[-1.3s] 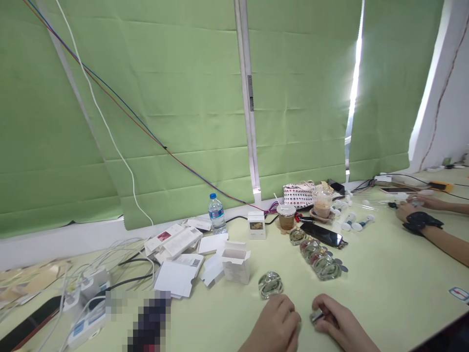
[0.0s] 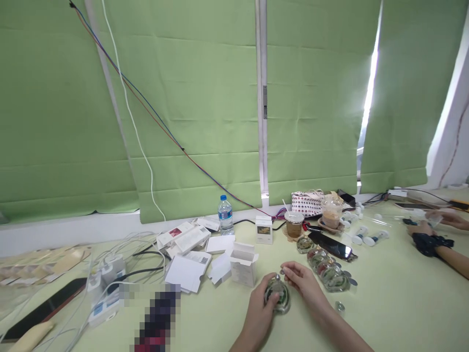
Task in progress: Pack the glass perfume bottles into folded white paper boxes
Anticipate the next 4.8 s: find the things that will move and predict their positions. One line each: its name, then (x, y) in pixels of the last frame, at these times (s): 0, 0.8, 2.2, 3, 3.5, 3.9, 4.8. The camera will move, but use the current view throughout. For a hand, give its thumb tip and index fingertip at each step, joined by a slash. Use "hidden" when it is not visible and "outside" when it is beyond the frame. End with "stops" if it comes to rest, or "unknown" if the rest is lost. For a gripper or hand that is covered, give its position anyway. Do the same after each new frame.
silver perfume cap: (340, 308) (340, 308) hidden (279, 286) stops
small silver spray nozzle: (282, 272) (276, 274) (276, 285) hidden hidden hidden hidden
left hand: (279, 292)/(278, 276) (280, 295)/(279, 274) (277, 306)/(278, 284) (277, 310)/(283, 290) (275, 318)/(282, 290) (248, 281)/(240, 269) (229, 265)/(236, 253)
right hand: (284, 269)/(283, 270) (277, 269)/(275, 270) (330, 299)/(322, 292) (281, 280)/(274, 281) (291, 304)/(276, 279) (290, 300)/(277, 279) (288, 301)/(276, 280)

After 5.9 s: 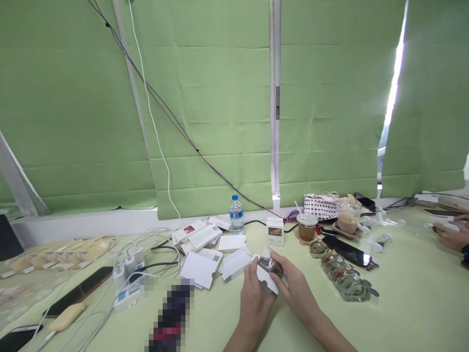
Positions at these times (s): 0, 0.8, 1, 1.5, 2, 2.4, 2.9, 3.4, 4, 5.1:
white perfume box with green picture: (267, 280) (266, 278) (270, 278) (276, 279) (276, 278) (275, 278) (277, 280) (275, 280) (275, 286) (274, 289)
left hand: (268, 285)/(258, 259) (259, 274)/(250, 261) (265, 279)/(264, 268) (267, 278)/(266, 264) (269, 278)/(265, 261) (268, 275)/(261, 268) (271, 280)/(270, 277) (269, 280)/(272, 280) (268, 279)/(262, 275) (264, 276)/(269, 272)
right hand: (276, 273)/(269, 257) (286, 259)/(277, 252) (286, 262)/(278, 253) (285, 263)/(280, 252) (285, 262)/(282, 254) (290, 263)/(281, 257) (282, 271)/(280, 256) (283, 264)/(284, 247) (280, 268)/(271, 271) (279, 274)/(269, 271)

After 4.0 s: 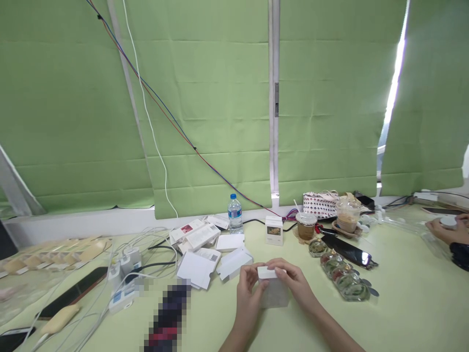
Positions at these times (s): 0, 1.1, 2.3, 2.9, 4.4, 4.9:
white perfume box with green picture: (273, 286) (272, 290) (277, 285) (278, 278) (272, 243) (272, 243)
flattened white carton with green picture: (210, 255) (210, 255) (210, 255) (210, 255) (205, 258) (244, 252)
left hand: (266, 279)/(261, 275) (262, 276)/(268, 272) (283, 324)/(286, 291) (274, 293)/(272, 268) (244, 282)/(241, 264) (236, 263)/(233, 255)
right hand: (279, 268)/(269, 271) (278, 274)/(268, 272) (288, 274)/(272, 269) (291, 285)/(278, 262) (211, 247)/(214, 243) (255, 225)/(254, 220)

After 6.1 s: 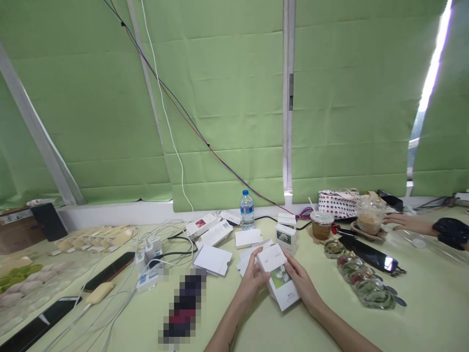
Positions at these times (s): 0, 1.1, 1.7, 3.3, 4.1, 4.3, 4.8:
flattened white carton with green picture: (280, 278) (289, 290) (282, 287) (266, 264) (270, 260) (270, 260) (268, 256)
left hand: (271, 271)/(261, 248) (246, 250)/(253, 253) (275, 273)/(265, 264) (271, 278)/(256, 251) (273, 288)/(266, 252) (274, 285)/(265, 250) (274, 284)/(263, 247)
right hand: (286, 261)/(280, 249) (289, 258)/(284, 259) (286, 262)/(285, 256) (283, 271)/(275, 252) (285, 264)/(279, 251) (286, 263)/(278, 251) (282, 269)/(277, 252)

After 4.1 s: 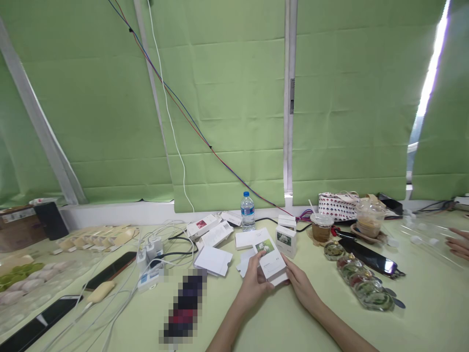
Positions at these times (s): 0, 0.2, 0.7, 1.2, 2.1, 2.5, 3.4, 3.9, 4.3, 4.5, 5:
flattened white carton with green picture: (270, 259) (271, 259) (269, 256) (274, 256) (278, 275) (296, 271) (309, 276) stops
plain white cardboard insert: (245, 263) (245, 263) (245, 263) (245, 263) (253, 261) (256, 260) (275, 273) (281, 285) (279, 294) (280, 296) (276, 288)
left hand: (274, 288)/(266, 253) (274, 286)/(266, 250) (274, 284)/(264, 248) (264, 265)/(254, 243) (264, 278)/(263, 272) (252, 274)/(248, 254) (238, 257)/(247, 249) (256, 262)/(290, 276) (261, 266)/(293, 275) (266, 271)/(291, 276) (282, 291)/(274, 252)
right hand: (286, 265)/(279, 252) (286, 264)/(279, 253) (282, 270)/(277, 253) (290, 265)/(284, 254) (278, 282)/(278, 256) (294, 277)/(288, 263) (296, 256)/(293, 267) (294, 256)/(290, 266) (287, 262)/(284, 276) (287, 262)/(285, 275) (286, 273)/(279, 260)

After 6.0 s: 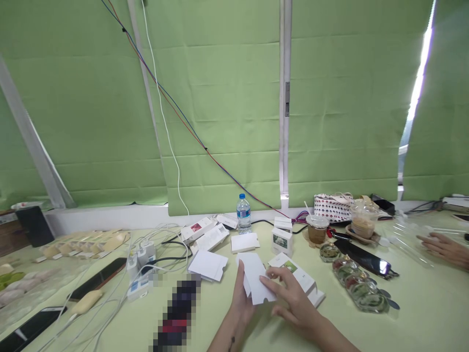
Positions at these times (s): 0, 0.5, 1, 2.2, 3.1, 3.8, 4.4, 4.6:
flattened white carton with green picture: (295, 277) (288, 274) (275, 264) (292, 270) (286, 267) (267, 281) (241, 258) (238, 261)
plain white cardboard insert: (256, 278) (248, 278) (239, 276) (248, 278) (268, 296) stops
left hand: (241, 259)/(262, 264) (241, 258)/(235, 254) (273, 279)/(261, 254) (238, 277)/(231, 267) (261, 277)/(260, 278) (265, 293)/(264, 257) (241, 258)/(245, 263) (234, 256)/(246, 263)
right hand: (271, 311)/(261, 279) (285, 278)/(285, 257) (274, 278)/(280, 249) (264, 291)/(251, 284) (292, 280)/(288, 258) (285, 287)/(268, 272) (272, 335)/(258, 312) (270, 333)/(256, 313)

